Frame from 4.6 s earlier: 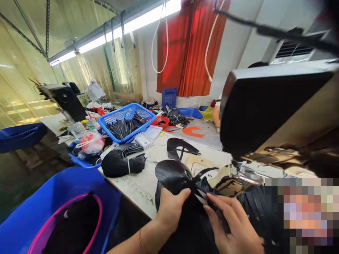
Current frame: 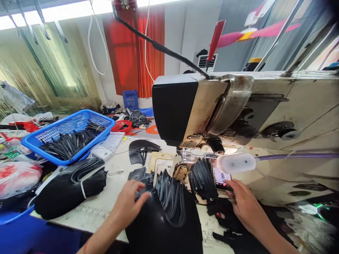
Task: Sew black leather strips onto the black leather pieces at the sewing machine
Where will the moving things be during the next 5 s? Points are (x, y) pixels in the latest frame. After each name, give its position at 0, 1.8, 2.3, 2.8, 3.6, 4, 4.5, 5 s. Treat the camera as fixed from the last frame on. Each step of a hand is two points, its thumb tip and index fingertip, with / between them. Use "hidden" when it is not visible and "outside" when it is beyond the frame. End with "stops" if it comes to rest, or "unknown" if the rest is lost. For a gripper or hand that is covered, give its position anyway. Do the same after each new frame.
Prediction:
metal thread snips: (225, 187) hidden hidden hidden (211, 213) (211, 231) (209, 214) (206, 207)
black leather shoe piece: (159, 231) (159, 231) (159, 231) (159, 231) (173, 205) (182, 205) (180, 201) (179, 198)
right hand: (230, 192)/(225, 182) outside outside outside/(338, 213) (204, 195)/(193, 187) (197, 209)/(195, 213) (194, 195)/(192, 199) (192, 190)/(192, 196)

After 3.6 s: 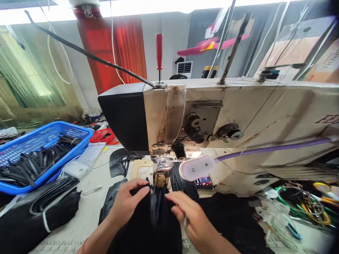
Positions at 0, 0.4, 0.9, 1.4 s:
metal thread snips: (186, 222) (184, 244) (181, 225) (178, 218)
black leather shoe piece: (146, 222) (156, 220) (155, 216) (154, 214)
left hand: (149, 187)/(150, 188) (161, 176)/(160, 174) (158, 168)/(156, 170) (158, 166)/(156, 169)
right hand: (179, 203)/(169, 196) (172, 220)/(170, 226) (167, 206)/(165, 211) (165, 201)/(165, 208)

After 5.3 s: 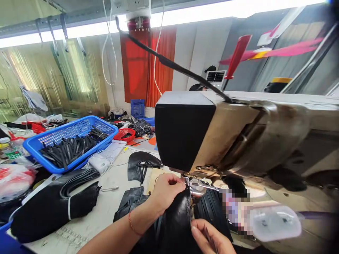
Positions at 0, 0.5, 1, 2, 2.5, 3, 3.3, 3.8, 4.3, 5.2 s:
black leather shoe piece: (177, 224) (176, 216) (179, 219) outside outside outside (193, 228) stops
bundle of black leather strips: (212, 210) (212, 210) (212, 210) (212, 210) (212, 210) (212, 210) (212, 210) (212, 210) (212, 210) (220, 206)
left hand: (185, 186)/(184, 188) (185, 186)/(185, 186) (185, 181)/(187, 176) (189, 230)/(184, 206) (182, 206)/(179, 203) (179, 207)/(178, 207) (167, 210)/(161, 211) (163, 227)/(157, 231) outside (225, 225)/(207, 189)

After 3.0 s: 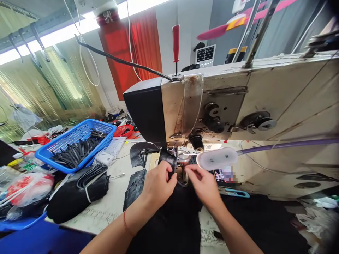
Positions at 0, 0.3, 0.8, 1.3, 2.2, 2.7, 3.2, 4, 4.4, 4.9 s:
black leather shoe piece: (179, 194) (176, 180) stops
bundle of black leather strips: (199, 171) (199, 171) (199, 171) (199, 171) (208, 169) (209, 181) (202, 178) (203, 183) (212, 186) (210, 193)
left hand: (171, 174)/(170, 173) (161, 177)/(157, 179) (160, 189)/(156, 193) (193, 226)/(192, 223) (214, 183)/(198, 160) (208, 173)/(202, 165) (211, 172)/(201, 162) (206, 172)/(203, 160) (218, 181)/(208, 162) (215, 204)/(209, 175)
right hand: (188, 170)/(186, 172) (209, 179)/(207, 181) (202, 176)/(204, 175) outside/(238, 209) outside/(231, 205) (222, 203)/(218, 192) (200, 197)/(198, 190) (274, 239)/(231, 203) (265, 226)/(231, 202) (259, 225)/(242, 215)

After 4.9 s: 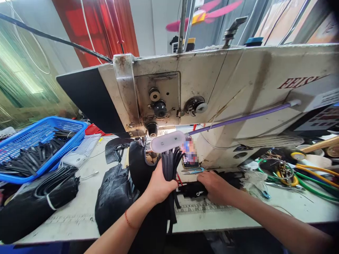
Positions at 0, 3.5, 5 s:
bundle of black leather strips: (171, 173) hidden (153, 152)
left hand: (176, 181)/(173, 158) outside/(19, 247) unknown
right hand: (211, 191)/(201, 186) (75, 242)/(77, 242) (175, 173)/(179, 173)

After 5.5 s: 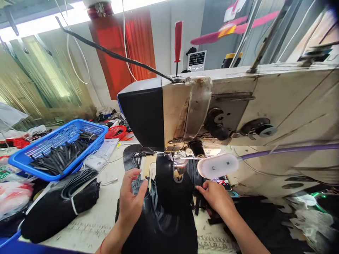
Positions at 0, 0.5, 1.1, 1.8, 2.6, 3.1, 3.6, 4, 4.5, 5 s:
black leather shoe piece: (172, 189) (172, 191) (172, 202) (173, 202) (171, 201) (171, 198) (172, 198) (171, 200) (173, 191) (173, 186)
single black leather strip: (198, 201) (196, 195) (188, 177) (188, 177) (186, 177) (184, 179) (188, 173) (187, 173) (192, 173) (188, 168)
left hand: (145, 180)/(141, 172) (167, 178)/(160, 170) (174, 179)/(173, 177) (175, 183)/(173, 177) (174, 181)/(173, 175) (175, 180)/(173, 174) (174, 182)/(173, 176) (174, 181)/(173, 175) (176, 182)/(176, 177) (175, 172)/(175, 168)
right hand: (198, 185)/(205, 191) (193, 186)/(198, 193) (176, 176)/(179, 184) (176, 176)/(180, 185) (177, 176)/(178, 186) (187, 173)/(184, 179) (178, 178)/(180, 189) (175, 178)/(179, 188) (180, 188)/(182, 197) (179, 178)/(181, 187)

